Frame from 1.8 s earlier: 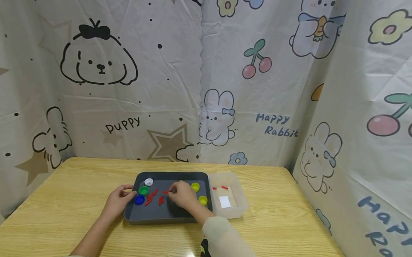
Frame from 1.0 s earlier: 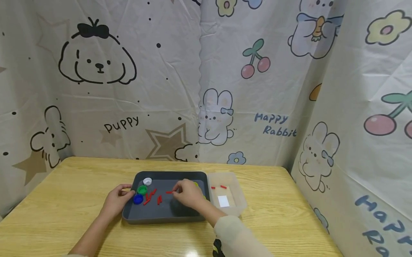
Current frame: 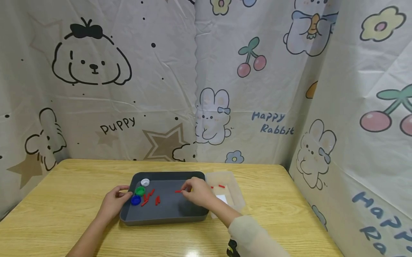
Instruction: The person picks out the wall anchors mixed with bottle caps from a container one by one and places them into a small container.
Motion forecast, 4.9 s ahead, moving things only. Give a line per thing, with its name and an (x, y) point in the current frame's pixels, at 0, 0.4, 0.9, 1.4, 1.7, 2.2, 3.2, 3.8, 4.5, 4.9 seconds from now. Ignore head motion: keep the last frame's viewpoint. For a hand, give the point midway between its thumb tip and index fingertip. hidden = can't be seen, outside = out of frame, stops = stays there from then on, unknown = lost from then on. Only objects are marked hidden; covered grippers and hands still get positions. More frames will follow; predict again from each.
red wall anchor: (178, 191) (183, 189) (190, 188) (196, 186) (202, 185) (209, 184) (215, 183) (212, 185) (214, 190) (214, 193)
right hand: (182, 190) (187, 189) (193, 187) (200, 185) (205, 184) (212, 184) (218, 183) (215, 185) stops

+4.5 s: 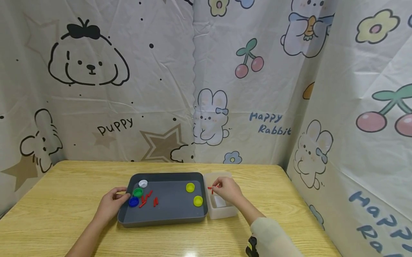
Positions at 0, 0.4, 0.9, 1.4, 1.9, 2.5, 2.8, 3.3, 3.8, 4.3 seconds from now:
right hand: (212, 186) (212, 185) (212, 184) (205, 181) (196, 180) (183, 184) (178, 188) (170, 194) (163, 198) (159, 199)

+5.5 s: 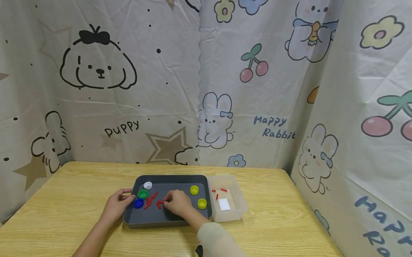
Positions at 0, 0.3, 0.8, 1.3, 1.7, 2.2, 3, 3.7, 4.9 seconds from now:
red wall anchor: (162, 202) (163, 201) (166, 200) (170, 198) (174, 198) (179, 197) (191, 194) (200, 191) (222, 183)
right hand: (166, 201) (168, 200) (170, 199) (174, 197) (177, 196) (183, 196) (195, 193) (203, 190) (225, 184)

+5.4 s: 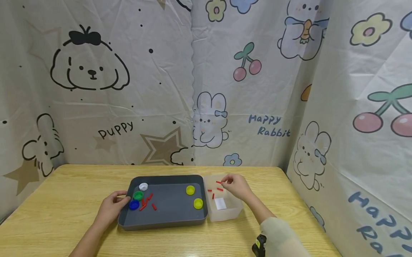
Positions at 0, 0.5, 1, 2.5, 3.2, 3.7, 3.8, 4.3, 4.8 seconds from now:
red wall anchor: (219, 182) (218, 182) (218, 184) (227, 195) stops
right hand: (221, 182) (220, 183) (220, 184) (215, 180) (201, 179) (189, 182) (187, 183) (177, 188) (167, 197)

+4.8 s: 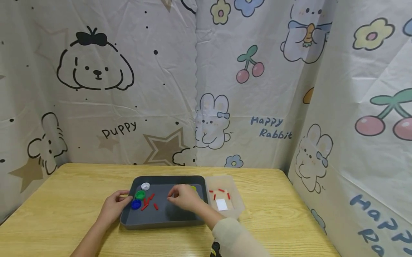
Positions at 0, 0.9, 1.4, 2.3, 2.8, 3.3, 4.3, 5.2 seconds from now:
red wall anchor: (156, 206) (156, 206) (156, 206) (160, 205) (163, 204) (166, 203) (175, 202) (185, 198)
right hand: (169, 197) (158, 204) (156, 205) (164, 204) (166, 202) (169, 202) (178, 201) (187, 197)

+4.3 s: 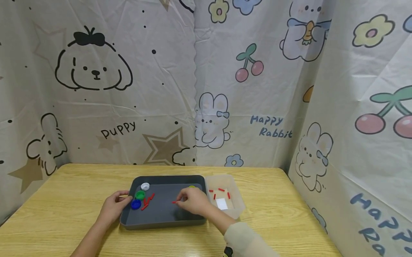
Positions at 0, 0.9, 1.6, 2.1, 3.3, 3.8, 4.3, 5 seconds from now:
red wall anchor: (174, 202) (185, 197) (195, 193) (206, 191) (215, 188) (215, 189) (215, 188) (212, 198)
right hand: (177, 201) (186, 197) (196, 192) (206, 190) (217, 188) stops

